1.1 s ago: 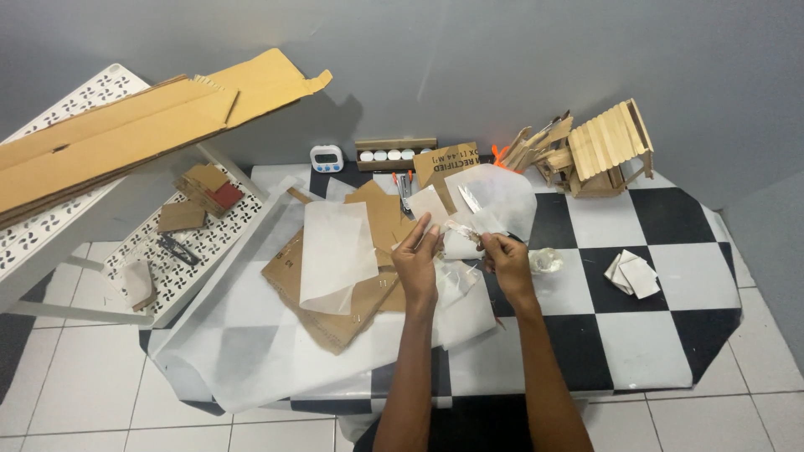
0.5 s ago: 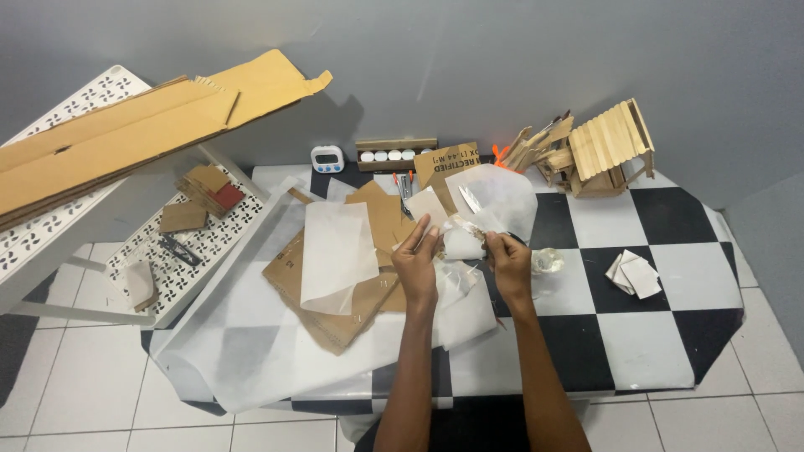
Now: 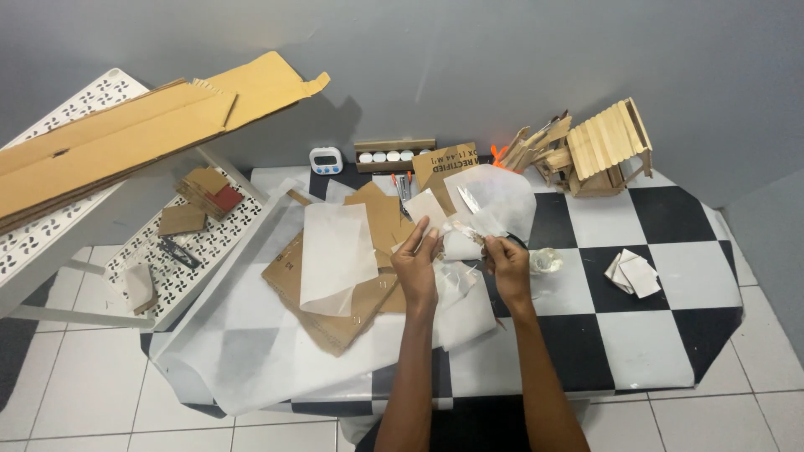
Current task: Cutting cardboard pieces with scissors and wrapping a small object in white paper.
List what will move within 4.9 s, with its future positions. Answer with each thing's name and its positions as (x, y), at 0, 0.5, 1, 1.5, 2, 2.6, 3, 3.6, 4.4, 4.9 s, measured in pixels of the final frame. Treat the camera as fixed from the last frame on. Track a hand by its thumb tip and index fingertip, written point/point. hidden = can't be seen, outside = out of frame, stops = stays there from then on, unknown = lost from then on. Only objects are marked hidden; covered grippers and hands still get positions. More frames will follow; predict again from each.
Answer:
small cardboard square covered in white paper: (426, 208) (426, 210) (430, 210) (432, 212) (433, 213) (437, 214) (438, 214) (455, 229) (451, 230) (448, 231)
small pale glue-spreading stick: (469, 232) (473, 231) (470, 235) (469, 237) (468, 237) (471, 240) (473, 240) (484, 221) stops
left hand: (439, 233)/(424, 218) (439, 232)/(425, 217) (440, 233)/(428, 217) (442, 236)/(431, 218) (444, 238)/(433, 220) (447, 238)/(436, 221) (446, 238)/(436, 222) (455, 250)/(447, 221) (450, 252)/(445, 224) (448, 252)/(441, 224)
right hand: (489, 237)/(481, 255) (493, 238)/(488, 259) (489, 237)/(483, 259) (487, 238)/(483, 260) (487, 239)/(481, 262) (490, 243)/(486, 264) (492, 242)/(488, 263) (502, 222)/(499, 243) stops

